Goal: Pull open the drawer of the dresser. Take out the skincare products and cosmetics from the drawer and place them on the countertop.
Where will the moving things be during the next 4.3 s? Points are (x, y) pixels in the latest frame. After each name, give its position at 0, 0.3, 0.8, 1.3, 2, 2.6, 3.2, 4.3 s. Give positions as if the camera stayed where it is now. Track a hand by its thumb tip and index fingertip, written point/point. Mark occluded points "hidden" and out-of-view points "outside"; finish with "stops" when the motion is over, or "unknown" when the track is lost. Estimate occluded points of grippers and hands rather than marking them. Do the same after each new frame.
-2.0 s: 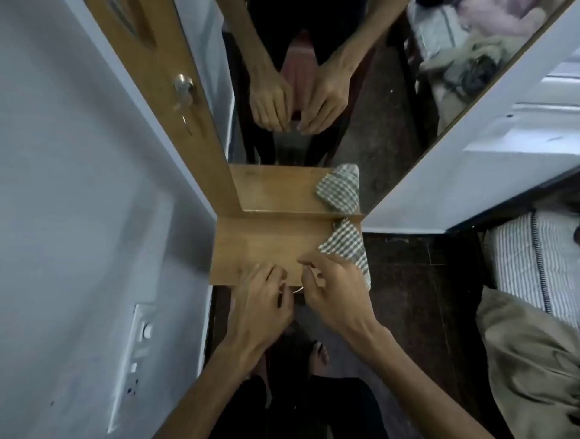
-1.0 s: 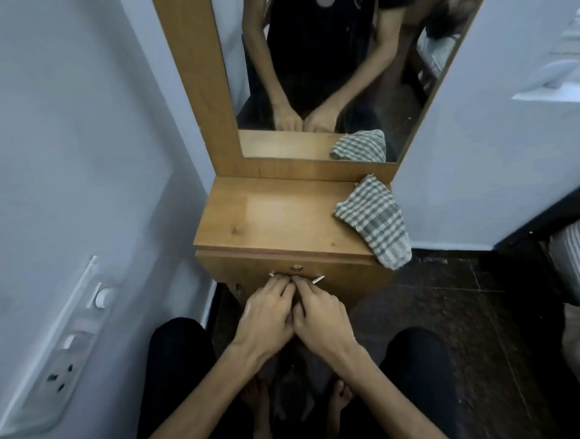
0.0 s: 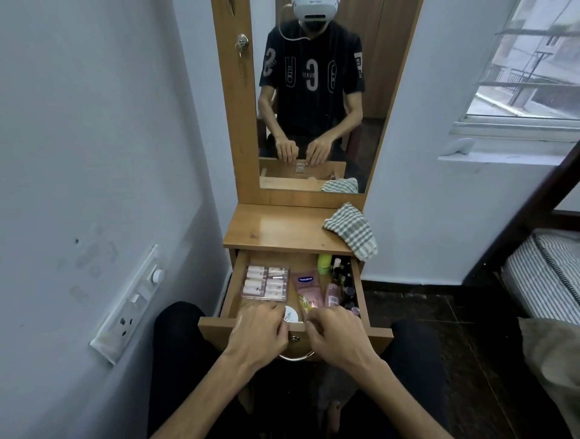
wooden drawer: (295, 300) (295, 309) stops
clear plastic cosmetics case: (266, 283) (266, 283) (266, 283) (264, 286) (280, 224) (292, 210) (300, 210) (300, 206)
left hand: (282, 320)/(278, 326) (285, 320)/(282, 325) (282, 310)/(280, 311) (260, 307)/(266, 274) (274, 253)/(281, 214) (280, 230)/(276, 206) (291, 226)/(286, 207) (280, 287)/(276, 288)
right hand: (307, 317)/(305, 323) (302, 325)/(302, 326) (298, 309)/(300, 314) (276, 315)/(271, 272) (288, 254)/(285, 214) (302, 226)/(302, 204) (315, 225)/(314, 215) (286, 305)/(305, 283)

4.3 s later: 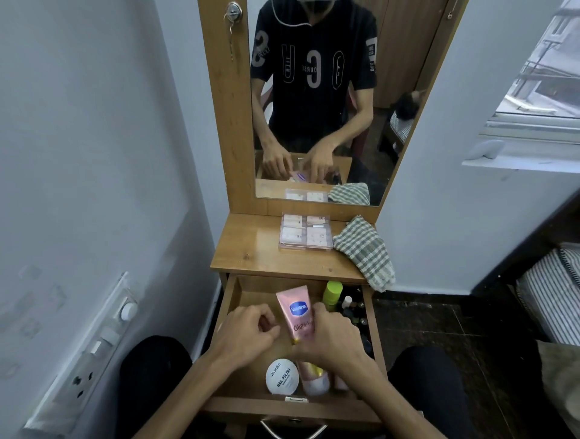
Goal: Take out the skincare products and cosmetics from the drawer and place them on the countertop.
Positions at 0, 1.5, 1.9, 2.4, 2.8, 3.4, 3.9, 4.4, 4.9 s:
pink Vaseline tube: (302, 330) (236, 187) stops
pink bottle with white cap: (340, 348) (340, 348) (340, 348) (338, 368) (310, 336) (269, 207) (260, 201) stops
round white jar: (282, 377) (282, 377) (282, 377) (286, 374) (282, 376) (285, 352) (247, 264) (230, 230) (229, 232)
left hand: (279, 328)/(274, 327) (243, 214)/(216, 198) (290, 292)/(295, 289) (296, 384)/(300, 353) (280, 388)/(287, 362) (290, 361)/(298, 331) (259, 275)/(251, 248) (241, 236)/(227, 218) (244, 246)/(219, 220)
right hand: (286, 349)/(309, 318) (287, 237)/(287, 237) (338, 300)/(334, 295) (340, 352)/(331, 345) (317, 333)/(310, 324) (262, 208)/(273, 203) (257, 212)/(266, 201) (273, 217)/(278, 210) (333, 290)/(342, 294)

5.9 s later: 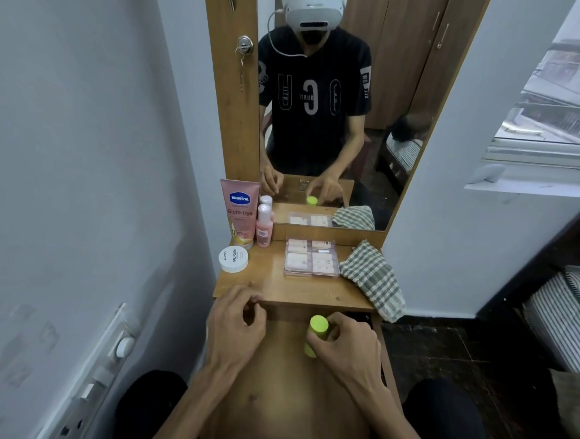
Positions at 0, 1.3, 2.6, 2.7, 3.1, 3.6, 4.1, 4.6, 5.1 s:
lime green bottle: (316, 335) (258, 240) stops
small red bottle with pink cap: hidden hidden (386, 413) (387, 412) (388, 409) (363, 408) (302, 284) (278, 252) (271, 251)
gold glitter polish with dark cap: hidden hidden (376, 400) (377, 401) (374, 405) (343, 402) (283, 273) (269, 257) (263, 255)
left hand: (261, 307)/(263, 300) (245, 268)/(236, 251) (374, 405)/(382, 397) (377, 406)/(387, 397) (376, 408)/(383, 398) (353, 410)/(351, 396) (289, 279)/(287, 264) (272, 260)/(269, 248) (260, 256)/(260, 243)
right hand: (308, 331)/(324, 335) (259, 247)/(269, 237) (388, 408)/(380, 397) (385, 408)/(382, 399) (382, 403)/(382, 394) (369, 404)/(375, 397) (304, 276)/(311, 271) (279, 242)/(283, 244) (270, 239)/(271, 239)

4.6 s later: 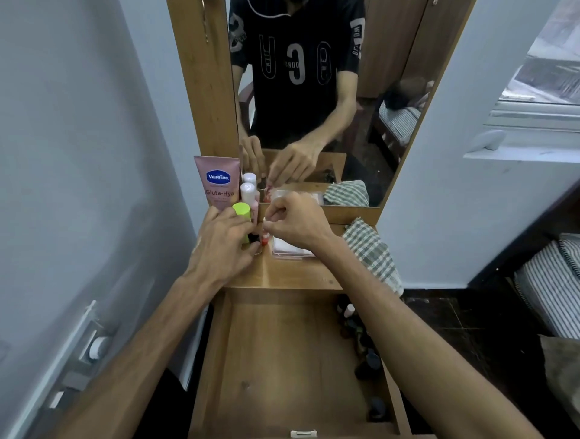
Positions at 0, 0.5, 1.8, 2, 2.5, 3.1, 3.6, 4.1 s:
small red bottle with pink cap: (265, 235) (257, 234) (257, 225) stops
brownish polish with shiny dark cap: hidden hidden (352, 330) (349, 330) (295, 303) (252, 243) stops
clear polish with slim black cap: hidden hidden (367, 336) (364, 335) (327, 318) (266, 237) (264, 236) (265, 229)
left hand: (259, 245)/(255, 232) (245, 241)/(244, 226) (354, 332)/(352, 316) (350, 335)/(349, 322) (303, 305)/(301, 293) (256, 248)/(256, 235) (254, 244)/(253, 233) (293, 275)/(293, 269)
right hand: (265, 224)/(270, 226) (255, 221)/(256, 221) (365, 338)/(366, 328) (362, 335)/(364, 328) (327, 302)/(327, 300) (266, 225)/(272, 230) (263, 229)/(266, 222) (344, 287)/(340, 289)

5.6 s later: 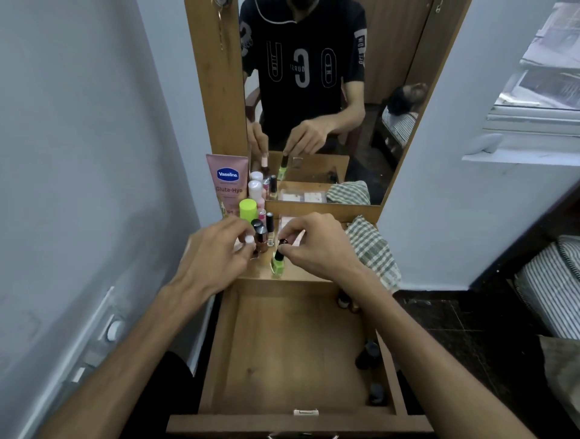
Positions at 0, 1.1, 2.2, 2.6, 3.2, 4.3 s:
green polish with black cap: (278, 260) (273, 241) stops
dark bottle with blue-white label: (343, 300) (343, 300) (349, 300) (338, 311) (248, 265) (242, 252)
yellow polish with black cap: (355, 306) (355, 306) (360, 302) (356, 308) (280, 274) (259, 251)
left hand: (250, 243)/(250, 238) (278, 263)/(277, 261) (346, 307)/(349, 289) (339, 314)/(339, 306) (245, 268)/(248, 259) (238, 249)/(246, 234)
right hand: (281, 244)/(279, 240) (324, 258)/(321, 254) (360, 305)/(361, 293) (356, 310)/(355, 301) (281, 261)/(281, 250) (284, 254)/(276, 241)

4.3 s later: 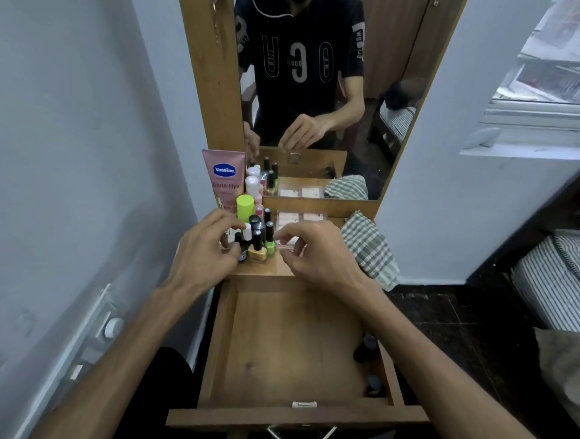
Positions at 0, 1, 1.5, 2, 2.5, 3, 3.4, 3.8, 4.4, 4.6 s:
black cosmetic stick: (365, 348) (367, 344) (312, 329) (249, 278) (217, 246) (221, 243) stops
silver polish with dark cap: (373, 386) (373, 386) (376, 387) (355, 367) (280, 253) (273, 252) stops
small copper polish with black cap: hidden hidden hidden hidden (368, 338) (368, 338) (368, 338) (368, 338) (360, 332) (327, 309)
left hand: (235, 246)/(243, 230) (374, 350)/(367, 334) (315, 336)/(315, 322) (255, 283)/(250, 265) (218, 248)/(219, 231) (225, 245)/(221, 219) (249, 261)/(251, 257) (363, 381)/(373, 366) (360, 372)/(365, 374) (323, 321)/(313, 319)
right hand: (282, 250)/(274, 237) (384, 342)/(371, 333) (371, 385)/(366, 359) (352, 372)/(360, 361) (278, 250)/(275, 238) (275, 250)/(273, 229) (349, 313)/(341, 309) (371, 334)/(353, 313) (361, 333)/(351, 325) (329, 311)/(323, 305)

